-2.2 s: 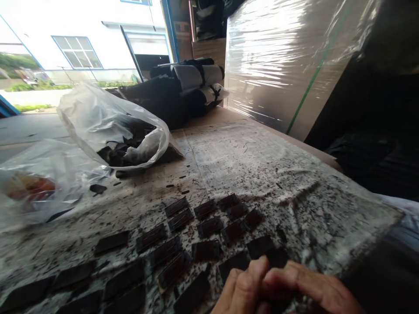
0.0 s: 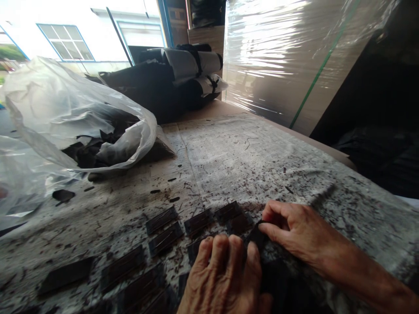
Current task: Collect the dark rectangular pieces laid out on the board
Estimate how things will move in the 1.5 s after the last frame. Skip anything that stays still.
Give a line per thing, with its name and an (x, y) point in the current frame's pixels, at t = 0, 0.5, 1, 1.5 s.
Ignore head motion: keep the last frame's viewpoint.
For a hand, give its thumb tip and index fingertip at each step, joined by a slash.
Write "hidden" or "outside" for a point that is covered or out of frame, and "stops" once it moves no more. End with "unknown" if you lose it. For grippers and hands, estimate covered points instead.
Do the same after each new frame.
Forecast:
right hand: (266, 224)/(267, 230) (287, 225)/(263, 219) (267, 219)/(263, 224) (267, 217)/(264, 222)

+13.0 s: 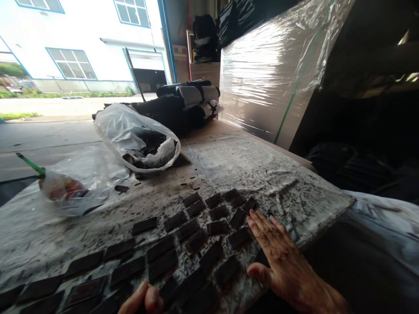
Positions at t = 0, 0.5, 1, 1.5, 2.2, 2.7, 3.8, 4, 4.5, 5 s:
right hand: (244, 278)/(244, 223) (244, 241)/(245, 205) (234, 265)/(230, 219) outside/(211, 278) outside/(126, 280) outside/(100, 289) outside outside unknown

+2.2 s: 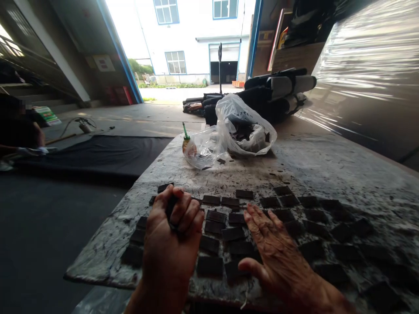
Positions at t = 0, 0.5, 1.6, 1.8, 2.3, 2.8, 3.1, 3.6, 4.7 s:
stack of dark rectangular pieces: (171, 209) (126, 219) (33, 239) (26, 240) (20, 244) (134, 233) (185, 231) (210, 226) (256, 258)
dark rectangular piece: hidden hidden hidden hidden hidden hidden hidden (229, 247) (276, 248)
left hand: (178, 191)/(174, 202) (142, 197)/(129, 211) (58, 212)/(24, 232) (50, 215)/(16, 233) (57, 215)/(13, 246) (156, 215)/(160, 232) (196, 219)/(209, 239) (217, 216)/(232, 225) (280, 265)/(274, 270)
right hand: (241, 271)/(247, 219) (215, 261)/(225, 215) (147, 234)/(166, 197) (136, 218)/(154, 191) (86, 300)/(112, 237) (143, 277)/(163, 262) (203, 253)/(210, 258) (229, 272)/(237, 275) (278, 254)/(282, 262)

